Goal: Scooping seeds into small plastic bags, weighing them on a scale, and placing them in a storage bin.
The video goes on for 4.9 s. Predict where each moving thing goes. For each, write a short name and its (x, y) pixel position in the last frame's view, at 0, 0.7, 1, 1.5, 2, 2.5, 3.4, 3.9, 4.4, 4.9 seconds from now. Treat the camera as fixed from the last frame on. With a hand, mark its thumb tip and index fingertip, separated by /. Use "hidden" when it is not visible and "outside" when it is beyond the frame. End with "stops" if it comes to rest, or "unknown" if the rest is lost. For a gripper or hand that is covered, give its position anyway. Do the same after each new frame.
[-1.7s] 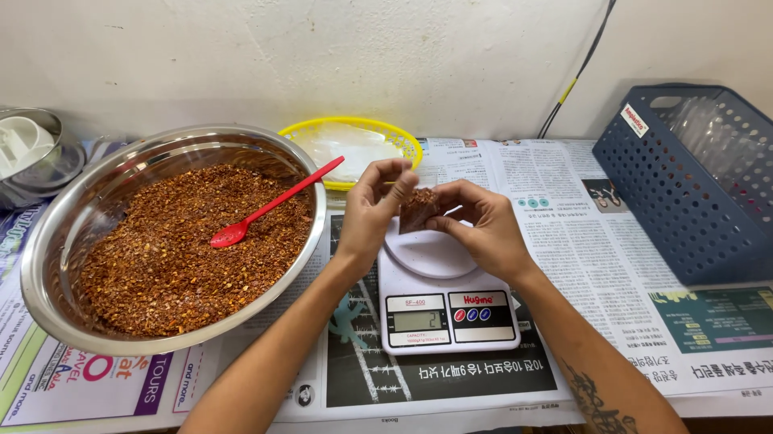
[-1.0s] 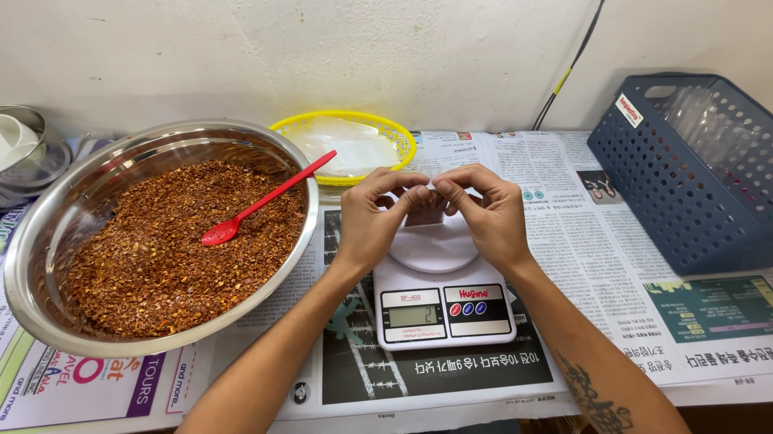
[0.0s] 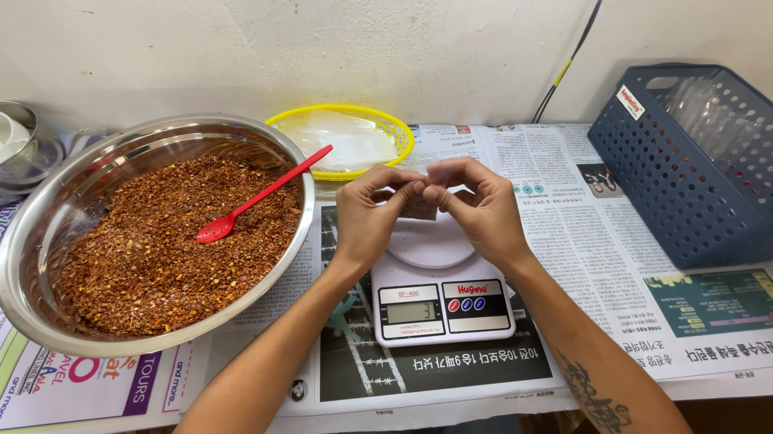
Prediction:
small clear plastic bag of seeds: (420, 201) (428, 212) (420, 207) (431, 203) (430, 216) (428, 210) (424, 219) stops
left hand: (425, 181)/(422, 174) (428, 179)/(426, 187) (422, 179)/(421, 181) (431, 184)/(423, 170) (430, 190)/(428, 193) (421, 179)/(425, 188) (399, 172)/(403, 170) (405, 175)/(392, 197) (392, 179)/(392, 161) (437, 214)/(400, 215)
right hand: (423, 188)/(429, 173) (428, 181)/(432, 184) (431, 179)/(428, 184) (436, 177)/(436, 179) (433, 186)/(435, 188) (435, 185)/(430, 184) (453, 171)/(451, 167) (455, 168)/(448, 176) (457, 179)/(454, 171) (440, 189)/(449, 199)

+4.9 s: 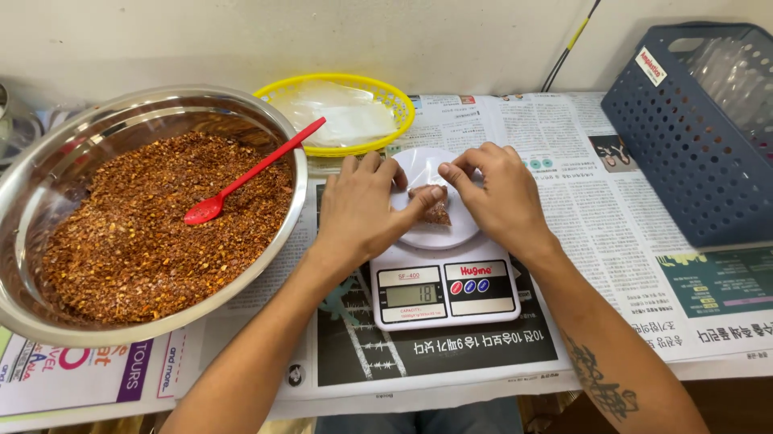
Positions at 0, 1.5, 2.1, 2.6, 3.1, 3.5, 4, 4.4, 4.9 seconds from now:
small clear plastic bag of seeds: (429, 198) (125, 150) (133, 166) (130, 187) (126, 179) (80, 155) (87, 195) (314, 181) (454, 133)
red plastic spoon: (251, 174) (235, 179) (310, 154) (199, 139) (224, 149) (270, 109) (267, 187) stops
left hand: (440, 191)/(401, 193) (194, 179)/(160, 164) (184, 190)/(150, 180) (197, 207)/(147, 205) (190, 204)/(153, 196) (149, 181)/(108, 169) (75, 120)/(136, 121) (311, 122)/(349, 97) (447, 157)/(442, 149)
right hand: (443, 163)/(453, 175) (263, 146)/(262, 143) (330, 142)/(330, 153) (186, 110)/(169, 131) (203, 152)/(213, 155) (267, 112)/(261, 108) (271, 181)/(256, 168) (321, 198)/(320, 162) (450, 161)/(464, 116)

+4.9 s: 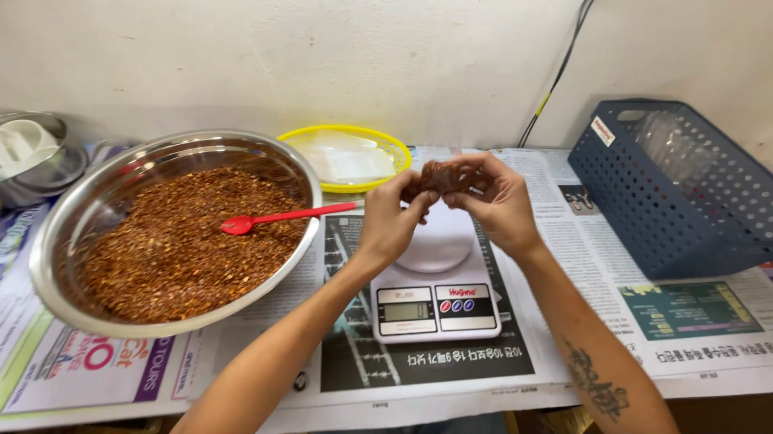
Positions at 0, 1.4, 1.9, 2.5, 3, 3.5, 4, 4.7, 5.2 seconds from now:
small clear plastic bag of seeds: (442, 174) (431, 216) (428, 218) (431, 219) (430, 224) (428, 227) stops
left hand: (437, 194)/(433, 188) (431, 203)/(433, 199) (434, 206)/(429, 201) (434, 207)/(430, 203) (429, 208)/(426, 211) (429, 209)/(424, 210) (425, 218)/(405, 183) (374, 175)/(368, 167) (396, 187)/(382, 188)
right hand: (439, 197)/(450, 162) (434, 205)/(435, 201) (437, 203)/(439, 198) (433, 209)/(434, 204) (434, 211)/(435, 208) (430, 213)/(442, 188) (434, 218)/(440, 198) (482, 170)/(475, 179) (468, 180)/(463, 187)

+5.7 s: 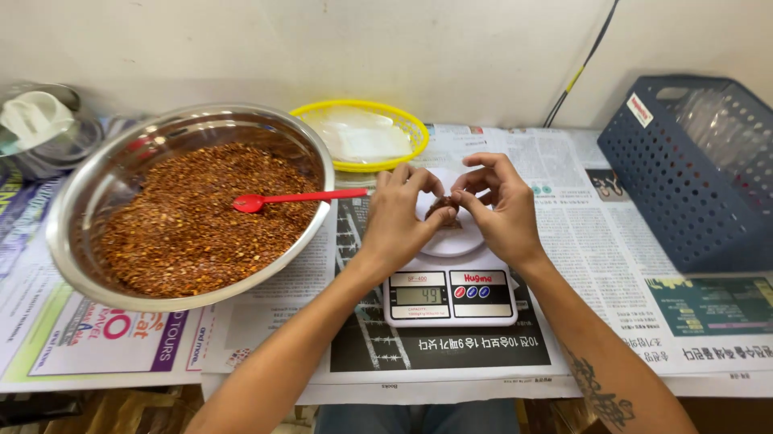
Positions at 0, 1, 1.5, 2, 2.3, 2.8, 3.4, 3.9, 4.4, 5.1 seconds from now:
small clear plastic bag of seeds: (442, 210) (170, 175) (192, 171) (199, 185) (213, 195) (184, 179) (191, 185) (205, 187) (198, 183) (173, 186)
red plastic spoon: (301, 197) (271, 196) (328, 181) (305, 123) (254, 161) (277, 108) (226, 151) (253, 157) (263, 154) (247, 145)
left hand: (454, 215)/(438, 195) (206, 182)/(172, 141) (201, 194)/(205, 178) (240, 215)/(218, 206) (246, 227)/(223, 215) (222, 208)/(202, 195) (230, 225)/(218, 209) (241, 214)/(222, 200) (223, 212)/(218, 198) (175, 215)/(179, 191)
right hand: (452, 194)/(466, 162) (294, 196)/(285, 182) (335, 180)/(339, 179) (323, 103)/(307, 118) (278, 136)/(248, 163) (273, 76)/(278, 117) (207, 140)/(206, 154) (252, 163)/(250, 154) (274, 152)/(274, 145) (246, 142)/(255, 146)

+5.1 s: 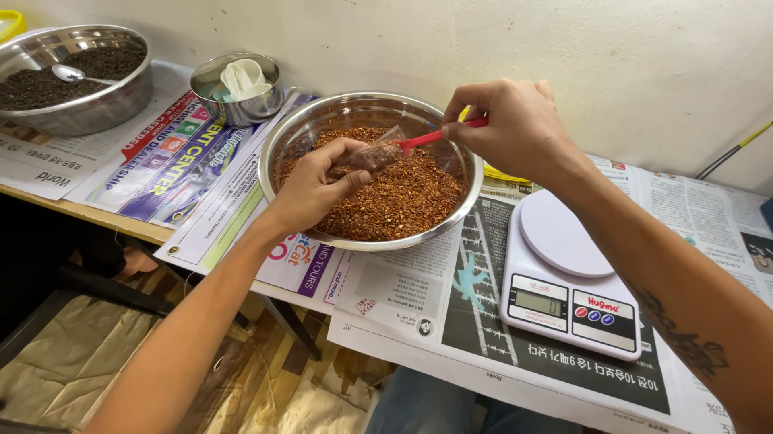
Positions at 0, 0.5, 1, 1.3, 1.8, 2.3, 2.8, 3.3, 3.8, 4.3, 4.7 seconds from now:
small clear plastic bag of seeds: (376, 153) (361, 144) (315, 142) (357, 147) (368, 157) (364, 147) (328, 138) (492, 137) (615, 169) (612, 190) (597, 201)
red plastic spoon: (444, 133) (454, 122) (438, 141) (475, 85) (420, 151) (447, 131) (428, 175) (446, 184) stops
left hand: (373, 176)/(374, 159) (352, 166)/(358, 139) (327, 157)/(319, 115) (365, 182)/(367, 141) (367, 187)/(379, 153) (356, 175)/(365, 136) (311, 125)/(336, 113) (477, 143)/(475, 111) (605, 182)/(613, 150) (605, 203)/(614, 181) (589, 203)/(592, 196)
right hand: (444, 130)/(448, 135) (457, 119)/(464, 122) (451, 139)/(448, 138) (481, 73)/(488, 82) (417, 149)/(416, 152) (458, 135)/(453, 127) (448, 176)/(446, 170) (499, 150)/(502, 137) (635, 167)/(634, 156) (603, 204)/(615, 183) (590, 210)/(599, 189)

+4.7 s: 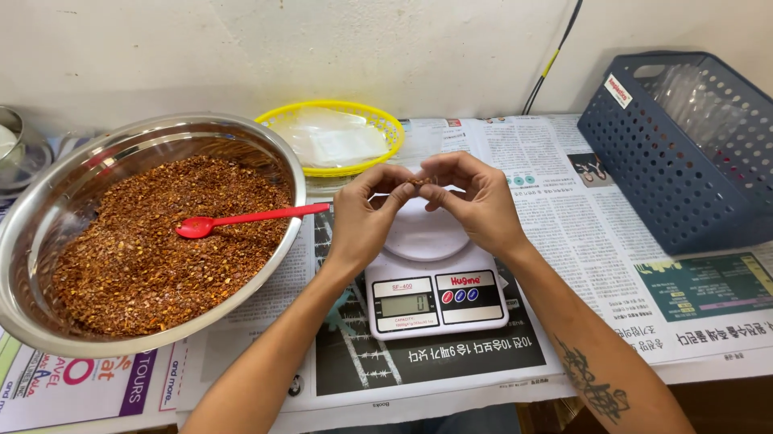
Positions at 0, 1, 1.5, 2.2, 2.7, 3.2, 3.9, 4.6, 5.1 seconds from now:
small clear plastic bag of seeds: (422, 180) (418, 195) (406, 198) (421, 220) (414, 205) (418, 209) (419, 206) (417, 217) (417, 210)
left hand: (415, 184)/(415, 176) (418, 188)/(413, 190) (423, 194)/(408, 190) (424, 234)/(411, 188) (413, 199)/(412, 194) (416, 197)/(414, 191) (409, 195)/(410, 199) (406, 200)/(393, 168) (364, 177)/(351, 161)
right hand: (418, 191)/(420, 165) (418, 186)/(421, 178) (414, 193)/(417, 189) (425, 212)/(426, 211) (415, 200)/(416, 196) (418, 198)/(417, 197) (421, 200)/(421, 197) (430, 199)/(435, 174) (510, 149)/(489, 158)

